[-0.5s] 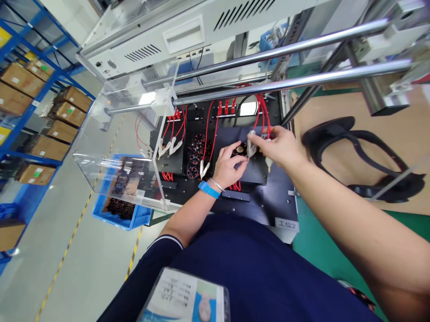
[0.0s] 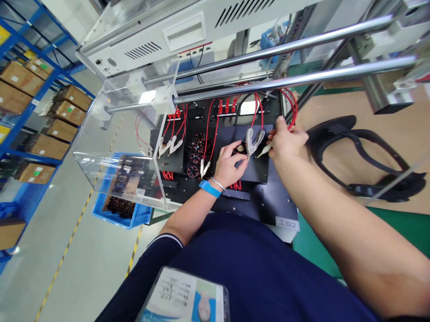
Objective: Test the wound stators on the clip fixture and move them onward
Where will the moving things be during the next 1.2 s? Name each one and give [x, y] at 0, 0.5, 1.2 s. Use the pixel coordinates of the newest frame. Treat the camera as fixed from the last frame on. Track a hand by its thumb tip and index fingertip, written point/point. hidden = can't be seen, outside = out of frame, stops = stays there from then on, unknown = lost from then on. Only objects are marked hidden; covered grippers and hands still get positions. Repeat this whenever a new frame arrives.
left hand: [246, 159]/[247, 161] [236, 166]/[237, 153] [211, 170]/[207, 168]
right hand: [279, 120]/[281, 127] [272, 131]/[280, 131] [234, 161]/[230, 166]

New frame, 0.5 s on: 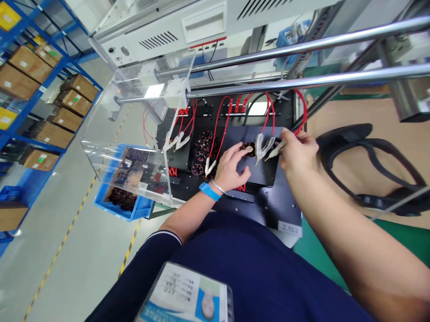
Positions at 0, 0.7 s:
left hand: [244, 166]/[246, 153] [216, 169]/[212, 166]
right hand: [284, 133]/[293, 134] [242, 161]/[236, 166]

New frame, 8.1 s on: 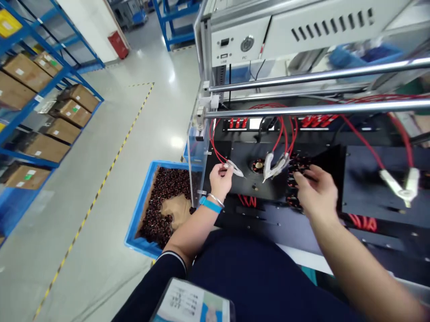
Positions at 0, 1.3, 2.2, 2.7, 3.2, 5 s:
copper-wound stator: [258, 165] [254, 162] [243, 189] [219, 215] [219, 215] hidden
copper-wound stator: hidden hidden hidden hidden [167, 225] [255, 177]
bunch of white test clips on red leads: [275, 165] [271, 166] [293, 160] hidden hidden [285, 160]
white test clip pair on red leads: [234, 168] [220, 175] stops
left hand: [234, 167]/[228, 168] [259, 164]/[255, 165] [233, 182]/[231, 182] [193, 223]/[191, 223] [170, 229]/[172, 229] [259, 176]/[262, 177]
right hand: [292, 172]/[305, 166] [265, 161]/[283, 154] [272, 156]/[281, 155] unknown

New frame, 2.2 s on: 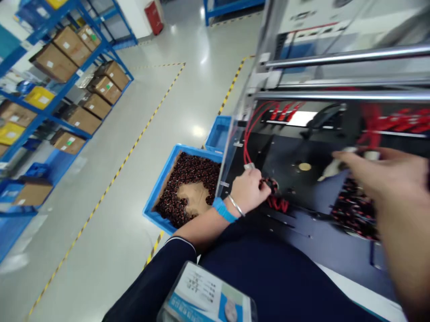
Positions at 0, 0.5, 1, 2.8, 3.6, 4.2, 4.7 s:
copper-wound stator: [270, 186] [235, 208] [235, 208] hidden hidden hidden hidden
copper-wound stator: hidden hidden [181, 208] [287, 176] [297, 161] stops
bunch of white test clips on red leads: [343, 163] hidden hidden [332, 161] [328, 159] [333, 155] [330, 153]
left hand: [260, 177]/[258, 177] [207, 211]/[205, 211] [183, 213]/[185, 213] [293, 175]/[297, 176] [299, 173]/[303, 176] [300, 171]/[303, 174] [301, 170]/[304, 173]

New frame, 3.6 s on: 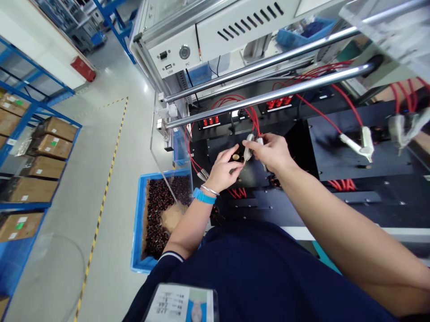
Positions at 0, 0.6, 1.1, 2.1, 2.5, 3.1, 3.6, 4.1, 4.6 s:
bunch of white test clips on red leads: [253, 148] [252, 145] [250, 144] [248, 147] [247, 148] [246, 152] [245, 157] stops
white test clip pair on red leads: [203, 175] [203, 175] [203, 175] [203, 175] [203, 175] [203, 175] [213, 170] [217, 163] [217, 164]
left hand: [240, 167]/[244, 167] [241, 165]/[244, 166] [241, 164]/[245, 165] [242, 163]/[243, 165] [241, 163]/[244, 164] [210, 181]/[196, 175] [220, 167]/[208, 165] [222, 153]/[209, 159] [224, 156]/[209, 161]
right hand: [239, 142]/[250, 142] [243, 137]/[249, 139] [238, 140]/[247, 139] [263, 133]/[259, 147] [262, 133]/[257, 148] unknown

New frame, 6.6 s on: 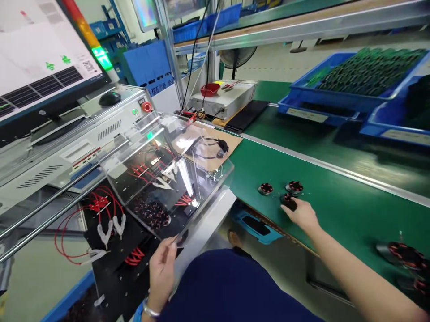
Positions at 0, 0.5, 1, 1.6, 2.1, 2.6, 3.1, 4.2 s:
clear acrylic sliding cover: [171, 174] [119, 226] [102, 237] [69, 260] stops
copper-wound stator: hidden hidden hidden hidden [169, 182] [254, 198] hidden hidden
copper-wound stator: [289, 202] [267, 193] stops
bunch of white test clips on red leads: [171, 170] [171, 170] [172, 177] [168, 178] [178, 162] [180, 161] [177, 169] [179, 172]
white test clip pair on red leads: [161, 183] [161, 183] [161, 183] [160, 187] [164, 197] [170, 208] [170, 208] hidden
left hand: [176, 247]/[177, 240] outside unknown
right hand: [283, 207]/[289, 204] [222, 196]/[218, 193] [170, 168]/[175, 167] [165, 182]/[170, 177] [169, 166]/[177, 161] [177, 167]/[184, 158] [174, 174]/[177, 169] [176, 178]/[180, 172]

